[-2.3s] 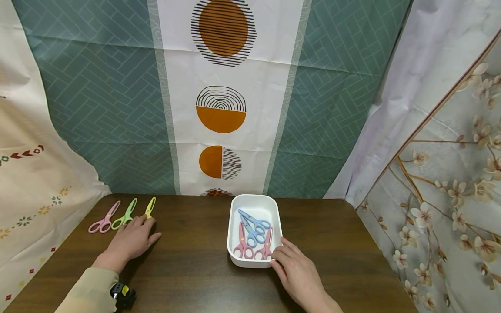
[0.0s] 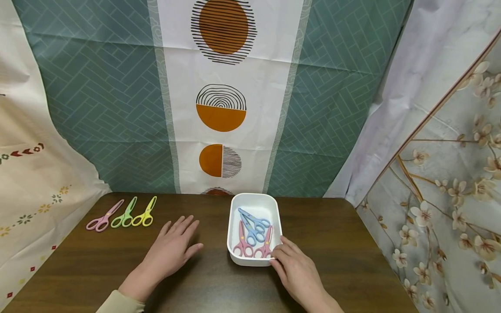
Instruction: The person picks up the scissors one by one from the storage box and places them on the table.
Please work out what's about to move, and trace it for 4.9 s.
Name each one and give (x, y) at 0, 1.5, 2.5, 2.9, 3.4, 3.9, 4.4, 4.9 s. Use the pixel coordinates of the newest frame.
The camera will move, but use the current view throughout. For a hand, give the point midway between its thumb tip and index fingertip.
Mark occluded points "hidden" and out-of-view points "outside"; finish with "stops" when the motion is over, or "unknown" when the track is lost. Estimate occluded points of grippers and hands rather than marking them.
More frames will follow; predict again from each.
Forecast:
pink scissors: (243, 242) (243, 242) (243, 242) (243, 242) (243, 242) (251, 249) stops
left hand: (197, 234) (242, 245) (247, 245) (243, 245) (242, 247) (242, 243) stops

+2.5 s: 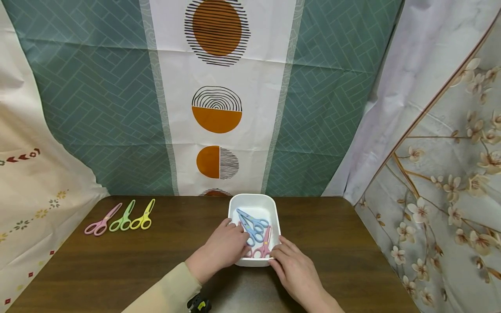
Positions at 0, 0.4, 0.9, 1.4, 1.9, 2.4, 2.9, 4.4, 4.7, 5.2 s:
pink scissors: (245, 249) (245, 249) (245, 249) (247, 249) (247, 249) (248, 247) (251, 240) (234, 233) (224, 235) (208, 237)
left hand: (245, 246) (242, 246) (241, 248) (241, 244) (243, 242) (243, 243) (242, 241) (224, 234) (213, 238) (198, 242)

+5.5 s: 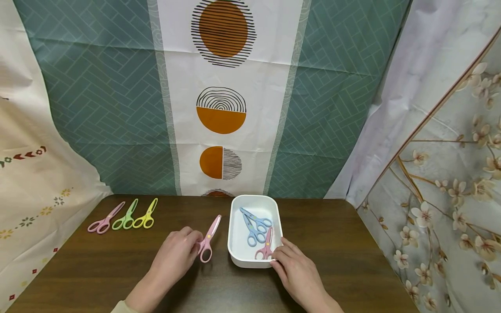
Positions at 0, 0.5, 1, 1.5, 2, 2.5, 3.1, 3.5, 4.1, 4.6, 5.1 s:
pink scissors: (207, 239) (202, 242) (196, 244) (191, 243) stops
left hand: (196, 244) (190, 248) (185, 249) (180, 248) (178, 248) (178, 249) (183, 244) (195, 257) (199, 261) (199, 265) (198, 265)

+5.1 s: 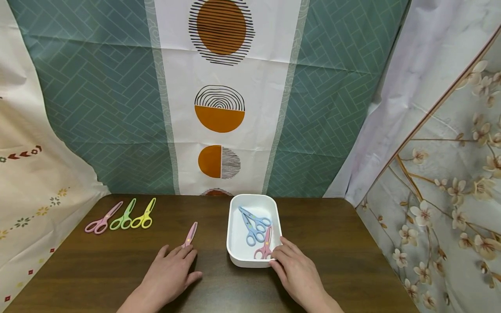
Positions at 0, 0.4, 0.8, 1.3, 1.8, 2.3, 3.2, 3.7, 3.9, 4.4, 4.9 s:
pink scissors: (188, 242) (188, 240) (188, 241) (186, 239) (182, 231) (176, 225) (169, 216) (168, 215) stops
left hand: (196, 265) (194, 264) (192, 263) (193, 261) (191, 250) (186, 242) (178, 231) (176, 229) stops

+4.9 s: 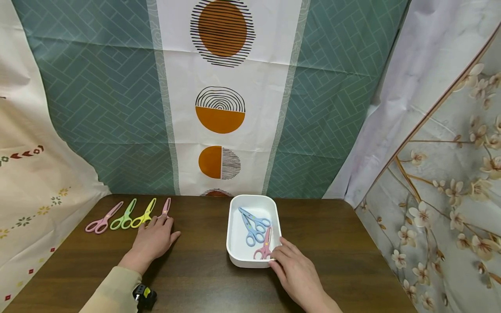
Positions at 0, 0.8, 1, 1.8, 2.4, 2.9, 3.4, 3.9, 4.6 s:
left hand: (173, 228) (172, 228) (172, 228) (177, 226) (191, 228) (203, 231) (218, 235) (235, 240) (246, 243)

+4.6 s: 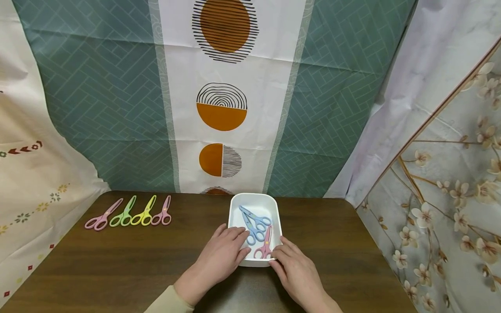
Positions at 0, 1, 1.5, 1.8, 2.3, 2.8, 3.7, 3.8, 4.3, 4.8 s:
pink scissors: (265, 245) (265, 245) (266, 246) (266, 246) (265, 247) (265, 245) (264, 243) (264, 243) (263, 237) (257, 232)
left hand: (247, 242) (252, 249) (253, 252) (253, 252) (252, 252) (251, 251) (250, 247) (250, 247) (249, 241) (241, 237)

